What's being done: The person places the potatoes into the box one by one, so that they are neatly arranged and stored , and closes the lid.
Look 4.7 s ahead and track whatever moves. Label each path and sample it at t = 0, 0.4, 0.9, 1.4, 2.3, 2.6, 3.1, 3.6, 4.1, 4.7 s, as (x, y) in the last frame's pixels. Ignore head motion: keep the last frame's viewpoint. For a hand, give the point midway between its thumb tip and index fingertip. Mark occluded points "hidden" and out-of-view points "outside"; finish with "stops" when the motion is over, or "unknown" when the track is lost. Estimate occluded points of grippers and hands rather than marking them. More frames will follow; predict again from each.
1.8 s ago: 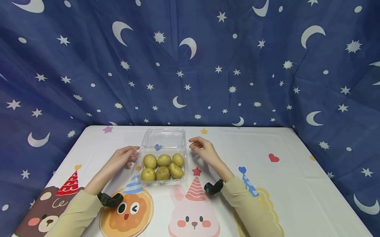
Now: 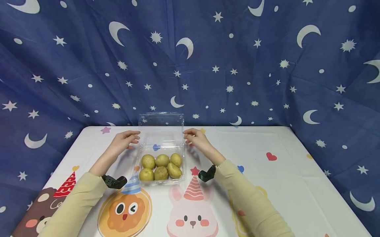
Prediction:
clear plastic box with hinged lid: (161, 149) (161, 149) (160, 151) (160, 158) (159, 164) stops
left hand: (138, 133) (135, 129) (133, 130) (130, 139) (129, 162) (130, 168) (133, 174) stops
right hand: (184, 135) (184, 131) (185, 129) (185, 137) (185, 162) (186, 166) (182, 179) stops

